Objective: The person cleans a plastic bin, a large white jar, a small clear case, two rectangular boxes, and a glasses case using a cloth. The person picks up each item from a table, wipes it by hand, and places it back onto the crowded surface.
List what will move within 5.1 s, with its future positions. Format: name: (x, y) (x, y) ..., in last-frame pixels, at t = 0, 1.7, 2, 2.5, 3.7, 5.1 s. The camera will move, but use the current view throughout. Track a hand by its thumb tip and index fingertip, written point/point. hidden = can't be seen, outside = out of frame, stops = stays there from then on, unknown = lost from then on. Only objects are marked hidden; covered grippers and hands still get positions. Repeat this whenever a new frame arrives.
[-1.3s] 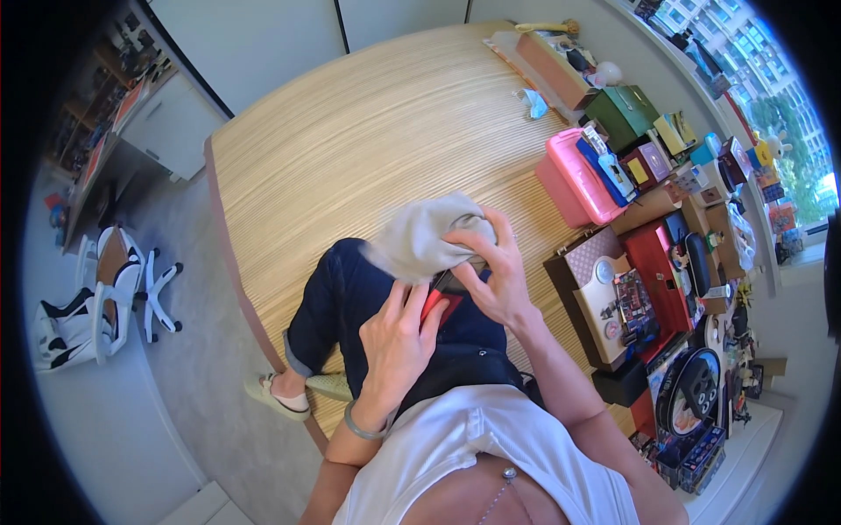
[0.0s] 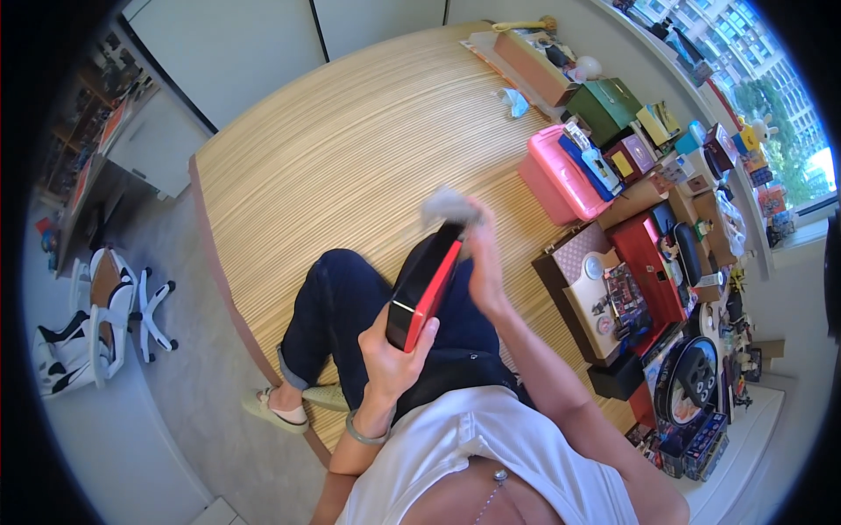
light grey cloth: (449, 206) (425, 262) (441, 245) (438, 230) (385, 322) (420, 254)
red and black flat rectangular box: (424, 285) (394, 275) (365, 265) (372, 279) (320, 311) (390, 336)
left hand: (433, 320)/(418, 307) (357, 303)/(351, 278) (304, 268)/(338, 236) (338, 274)/(369, 250) (311, 274)/(326, 241) (359, 334)/(385, 289)
right hand: (469, 240)/(453, 213) (447, 295)/(448, 278) (425, 294)/(438, 269) (422, 298)/(408, 268) (405, 380)/(373, 359) (412, 326)/(398, 297)

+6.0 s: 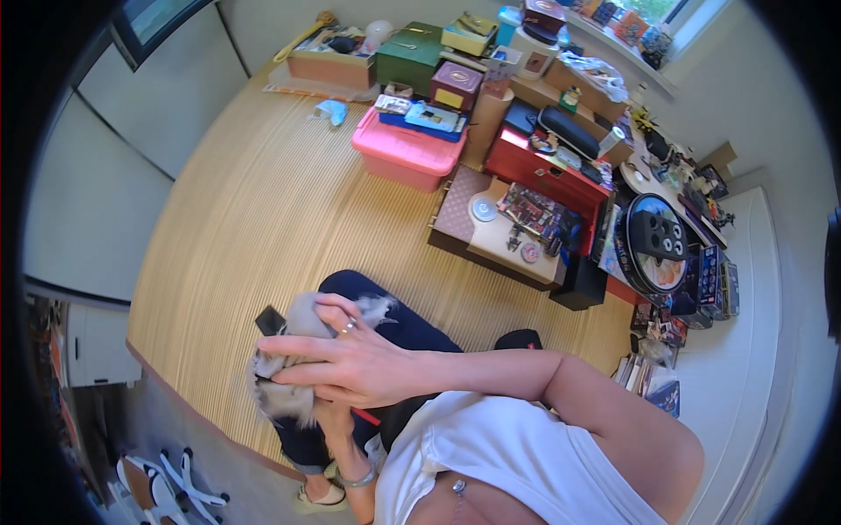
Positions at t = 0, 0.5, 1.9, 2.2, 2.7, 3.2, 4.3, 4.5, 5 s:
light grey cloth: (300, 354) (292, 351) (375, 282) (351, 223) (322, 277) (482, 297) hidden hidden hidden
red and black flat rectangular box: (315, 374) (337, 392) (305, 326) (305, 318) (335, 349) (389, 324) (617, 62) (611, 63) (625, 72)
left hand: (334, 373)/(300, 351) (385, 405)/(291, 366) (267, 373)/(273, 358) (272, 369)/(283, 343) (306, 381)/(293, 365) (312, 343)/(328, 323) (587, 27)/(589, 36) (584, 30)/(573, 29) (549, 19)/outside
right hand: (319, 388)/(292, 382) (312, 348)/(297, 362) (392, 291)/(391, 306) (347, 296)/(342, 295) (343, 324)/(337, 321) (482, 308)/(484, 308) unknown

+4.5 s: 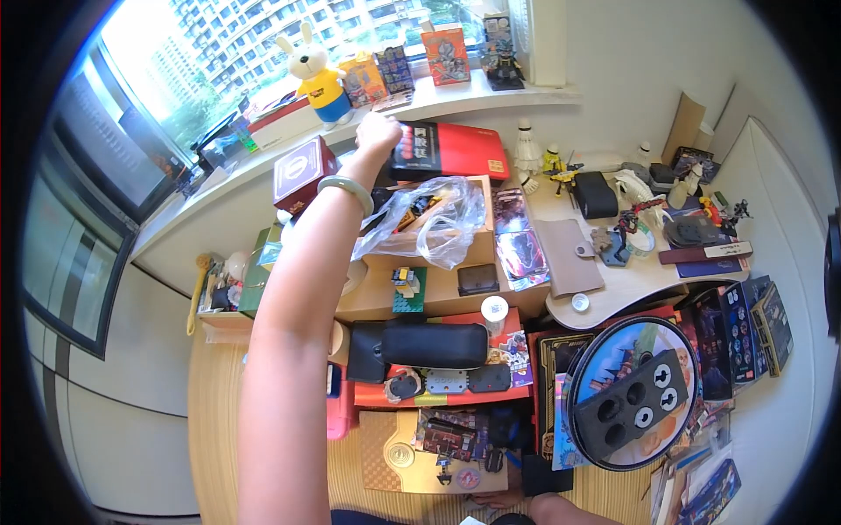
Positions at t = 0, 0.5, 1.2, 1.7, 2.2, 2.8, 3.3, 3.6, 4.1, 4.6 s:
red and black flat rectangular box: (449, 150) (467, 159) stops
maroon box with gold emblem: (304, 172) (320, 171) (411, 153) (401, 156) stops
maroon box with gold emblem and yellow label: hidden hidden hidden hidden hidden hidden (230, 235) (451, 109) (474, 134) (464, 139)
left hand: (400, 117)/(392, 125) (339, 157)/(289, 144) (439, 144)/(399, 135) (274, 241)/(253, 247) (320, 356)/(297, 322) (316, 360)/(287, 306) (255, 263)/(206, 212) (455, 153)/(442, 79) (468, 159)/(460, 109) (436, 358)/(444, 318)

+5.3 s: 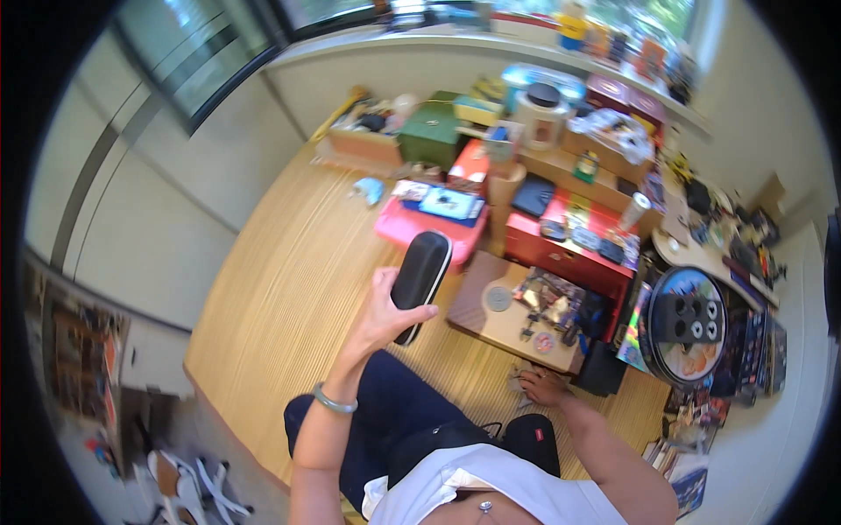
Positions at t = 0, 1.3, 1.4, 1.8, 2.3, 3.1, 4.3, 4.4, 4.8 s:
light grey cloth: (522, 385) (339, 384) (306, 410) (319, 397) (309, 454) (317, 396) (280, 433) (275, 415) (299, 435)
black glasses case: (419, 282) (311, 436) (313, 435) (330, 443) (291, 420) (306, 427) (341, 454) (334, 446) (275, 419)
left hand: (434, 310)/(412, 268) (317, 451)/(286, 434) (332, 453)/(293, 436) (328, 452)/(306, 436) (291, 451)/(303, 430) (291, 440)/(288, 421) (295, 443)/(318, 423) (298, 441)/(320, 426) (281, 443)/(279, 426)
right hand: (527, 393)/(521, 385) (333, 383)/(329, 369) (309, 421)/(307, 393) (312, 382)/(310, 384) (338, 456)/(309, 454) (318, 397)/(309, 395) (298, 430)/(271, 428) (290, 413)/(267, 405) (325, 451)/(307, 426)

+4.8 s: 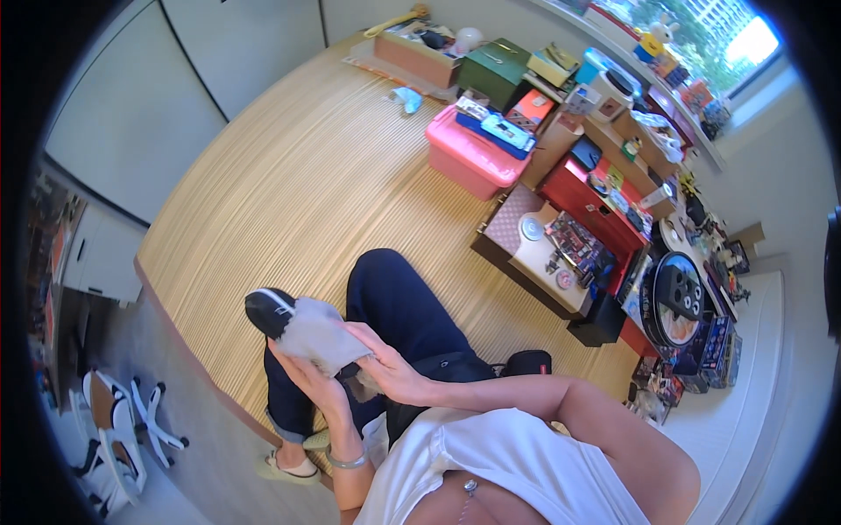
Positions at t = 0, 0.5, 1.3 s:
light grey cloth: (322, 337) (385, 354) (534, 314)
black glasses case: (279, 316) (344, 300) (501, 257)
left hand: (292, 349)/(282, 327) (382, 310)/(305, 289) (488, 286)/(504, 230)
right hand: (354, 360)/(336, 324) (379, 310)/(351, 325) (520, 323)/(521, 316)

